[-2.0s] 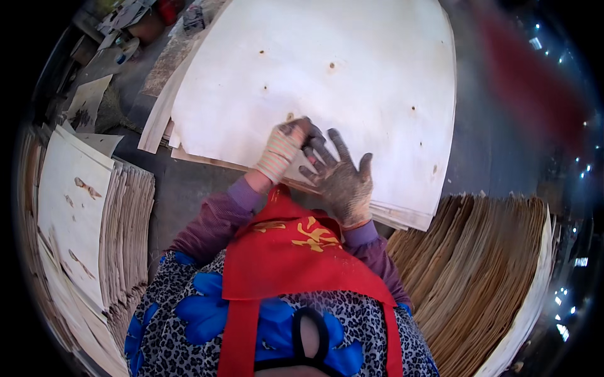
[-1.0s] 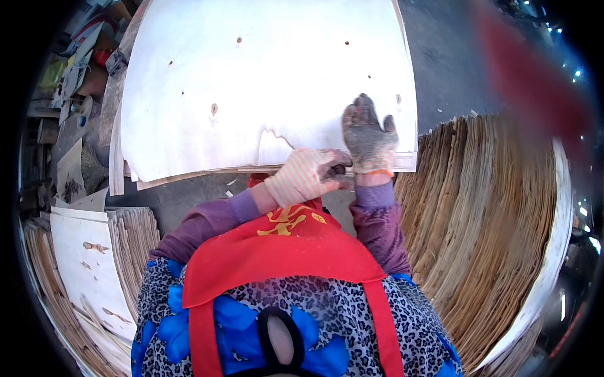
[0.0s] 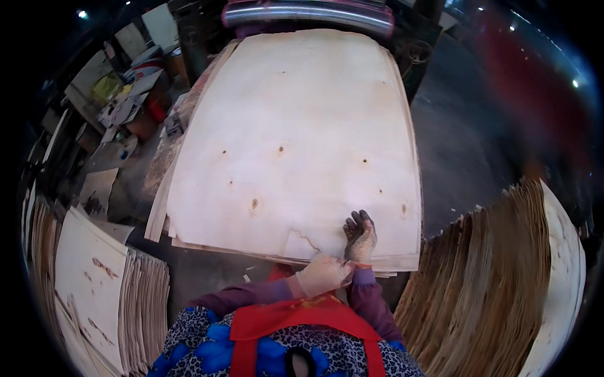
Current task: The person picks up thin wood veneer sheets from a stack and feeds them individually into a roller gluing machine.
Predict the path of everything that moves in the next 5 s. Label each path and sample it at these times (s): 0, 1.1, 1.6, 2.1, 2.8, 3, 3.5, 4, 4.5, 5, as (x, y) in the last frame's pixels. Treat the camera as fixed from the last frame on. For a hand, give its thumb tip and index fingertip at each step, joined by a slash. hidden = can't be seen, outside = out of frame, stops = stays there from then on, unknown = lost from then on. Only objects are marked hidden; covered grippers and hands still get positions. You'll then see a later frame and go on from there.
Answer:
left hand: (348, 278)/(345, 267) (164, 123)/(161, 124) (173, 115)/(174, 116) (175, 114)/(177, 115) (183, 186)/(172, 182) (182, 186)/(172, 181) (188, 202)/(176, 195) (201, 208)/(189, 200) stops
right hand: (368, 220)/(363, 212) (304, 218)/(318, 197) (301, 225)/(316, 203) (302, 221)/(315, 201) (308, 224)/(316, 205) (361, 249)/(375, 235) (388, 261)/(404, 256) (380, 256)/(404, 252) (391, 247)/(387, 241) (383, 245)/(379, 243)

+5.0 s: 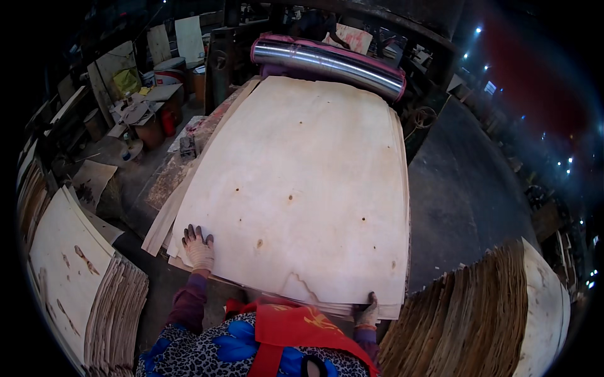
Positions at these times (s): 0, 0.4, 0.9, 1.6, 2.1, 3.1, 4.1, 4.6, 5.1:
right hand: (374, 294)/(370, 292) (375, 295)/(371, 292) (373, 292)/(379, 288) (365, 292)/(384, 286) (360, 297)/(381, 290) (368, 293)/(380, 287) (363, 297)/(374, 291) (373, 294)/(370, 289) (376, 294)/(371, 291)

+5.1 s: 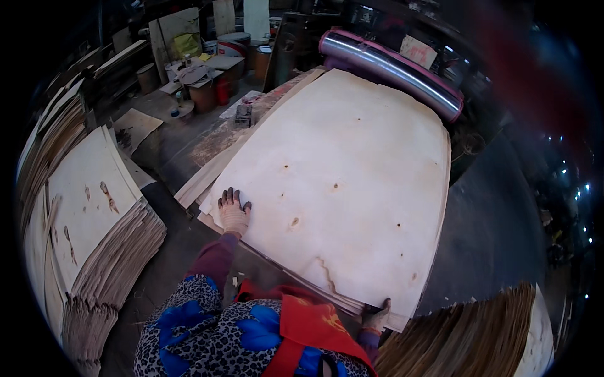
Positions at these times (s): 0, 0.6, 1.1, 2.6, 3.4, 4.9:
right hand: (389, 301)/(385, 298) (372, 300)/(383, 297) (374, 301)/(383, 298) (391, 298)/(385, 293) (381, 295)/(385, 292) (388, 301)/(383, 296)

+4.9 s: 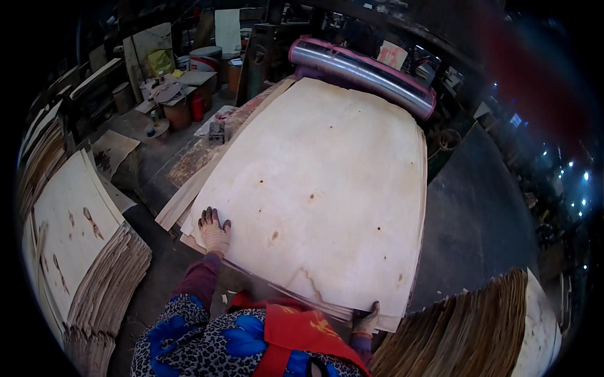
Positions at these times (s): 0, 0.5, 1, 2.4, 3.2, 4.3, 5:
right hand: (379, 305)/(374, 300) (380, 306)/(376, 301) (386, 310)/(377, 303) (392, 314)/(388, 309) (392, 314)/(387, 307) (391, 312)/(386, 308) (416, 293)/(409, 285)

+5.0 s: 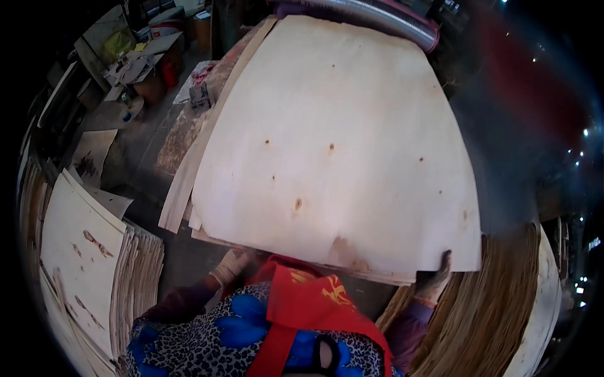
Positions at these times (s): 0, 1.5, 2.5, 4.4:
pale veneer sheet with knots and a jagged notch: (338, 132) (342, 81) (362, 48) hidden
pale veneer sheet with small knots: hidden (323, 213) (323, 213) (367, 107)
left hand: (252, 257)/(256, 258) (268, 124)/(270, 131) (307, 117)/(311, 116) (251, 172)/(252, 181)
right hand: (451, 252)/(442, 241) (429, 181)/(427, 178) (449, 159)/(443, 154) (425, 228)/(420, 229)

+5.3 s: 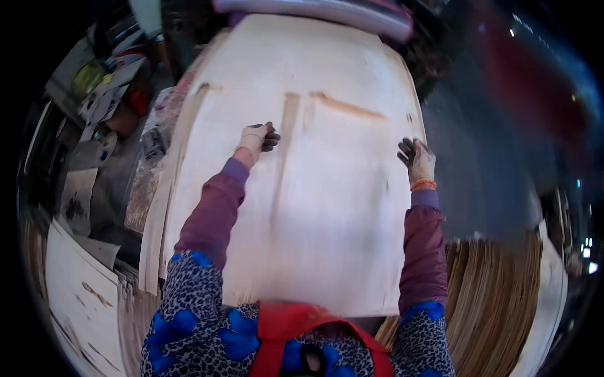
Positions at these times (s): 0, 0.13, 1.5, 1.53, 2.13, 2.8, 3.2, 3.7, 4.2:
pale veneer sheet with a long brown streak: (302, 174) (302, 174) (324, 196) (319, 191) (300, 168) (291, 180) (283, 156) (301, 112) (301, 62)
left hand: (267, 125)/(270, 132) (272, 162)/(275, 168) (239, 291)/(257, 297) (239, 290)/(254, 294) (259, 290)/(258, 286) (193, 289)/(207, 288) (174, 242)/(164, 240) (177, 182)/(173, 189) (204, 123)/(204, 121)
right hand: (417, 143)/(411, 142) (436, 194)/(430, 187) (441, 292)/(433, 284) (436, 288)/(429, 281) (437, 265)/(428, 260) (440, 265)/(431, 259) (427, 261)/(418, 254) (415, 215)/(410, 212) (434, 145)/(426, 145)

